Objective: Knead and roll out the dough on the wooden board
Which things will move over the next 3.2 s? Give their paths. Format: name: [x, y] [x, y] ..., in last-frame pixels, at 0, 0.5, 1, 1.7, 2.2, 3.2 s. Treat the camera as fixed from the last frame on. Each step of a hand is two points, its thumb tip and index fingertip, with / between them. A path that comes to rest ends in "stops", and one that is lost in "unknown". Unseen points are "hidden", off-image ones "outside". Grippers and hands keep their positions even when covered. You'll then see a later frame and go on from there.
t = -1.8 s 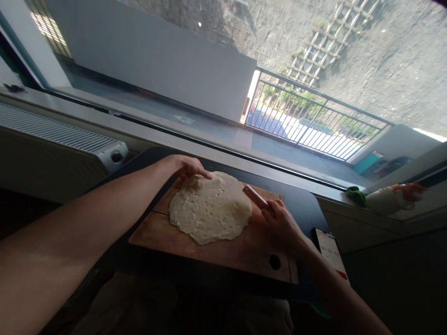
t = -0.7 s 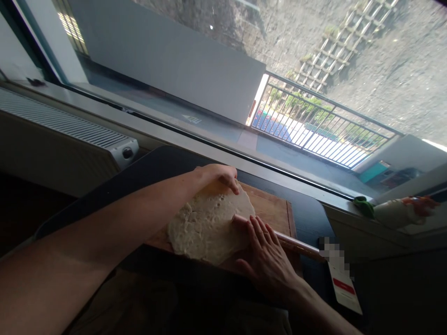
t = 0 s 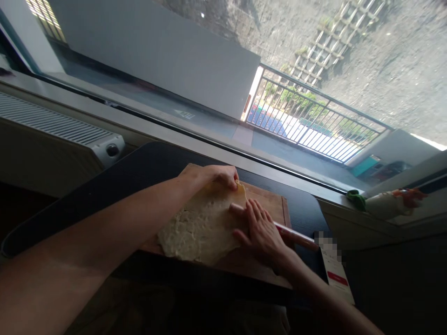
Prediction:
flat round dough: [203, 226] [205, 225] [205, 223] [213, 211] [209, 225] [207, 228]
wooden rolling pin: [272, 226] [275, 236] [275, 218] [279, 221] [271, 215] [267, 210]
left hand: [235, 191]/[235, 191] [236, 191]/[235, 190] [237, 190]/[235, 191] [220, 185]/[215, 180] [229, 184]/[216, 179] [228, 190]/[227, 189]
right hand: [236, 231]/[247, 201] [236, 243]/[245, 207] [242, 220]/[253, 199] [266, 218]/[258, 206] [241, 222]/[245, 200] [233, 223]/[245, 196]

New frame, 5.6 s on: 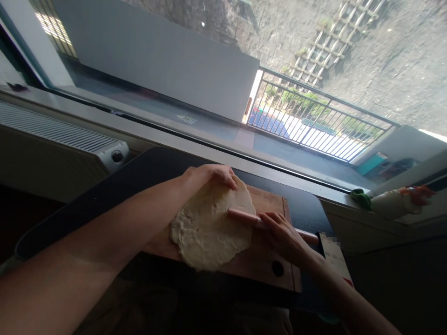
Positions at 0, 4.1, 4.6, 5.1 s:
right hand: [268, 230]/[257, 215] [249, 222]/[252, 200] [268, 240]/[261, 220] [280, 229]/[272, 220]

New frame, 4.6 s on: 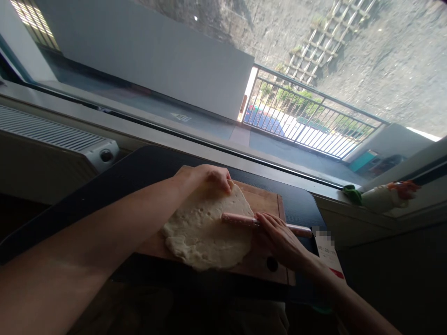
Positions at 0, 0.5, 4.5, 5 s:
flat round dough: [208, 229] [212, 230] hidden [212, 239]
wooden rolling pin: [267, 225] [274, 221] [259, 211] [263, 223]
left hand: [233, 193]/[231, 190] [213, 198]/[212, 196] unknown
right hand: [263, 237]/[255, 218] [274, 226]/[266, 218] [232, 222]/[240, 195] [263, 232]/[253, 216]

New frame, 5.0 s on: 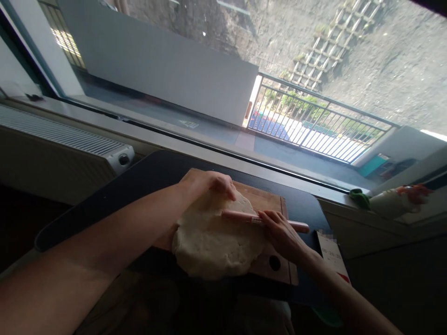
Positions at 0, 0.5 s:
left hand: [237, 198]/[231, 196] [227, 196]/[221, 195]

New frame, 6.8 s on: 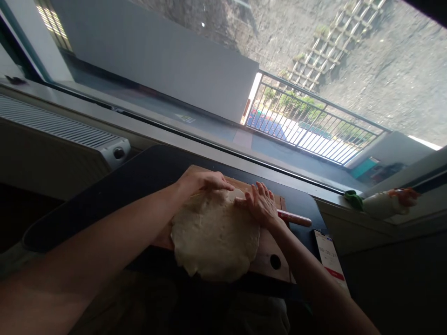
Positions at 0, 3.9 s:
wooden rolling pin: [272, 212] [284, 212]
right hand: [248, 201]/[252, 192] [264, 215]/[255, 209]

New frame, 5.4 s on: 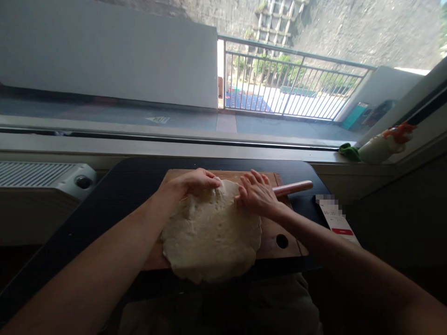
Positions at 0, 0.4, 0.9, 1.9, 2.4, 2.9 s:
wooden rolling pin: [274, 193] [274, 196] [275, 198] [269, 203] [265, 193] [264, 198]
left hand: [222, 187]/[220, 187] [223, 187]/[220, 188] [226, 183]/[219, 188] [203, 187]/[191, 191] [221, 190]/[215, 191] [218, 189]/[216, 188]
right hand: [240, 188]/[240, 179] [239, 188]/[239, 181] [240, 204]/[239, 188] [262, 210]/[252, 204] [236, 183]/[239, 175] [237, 187]/[235, 180]

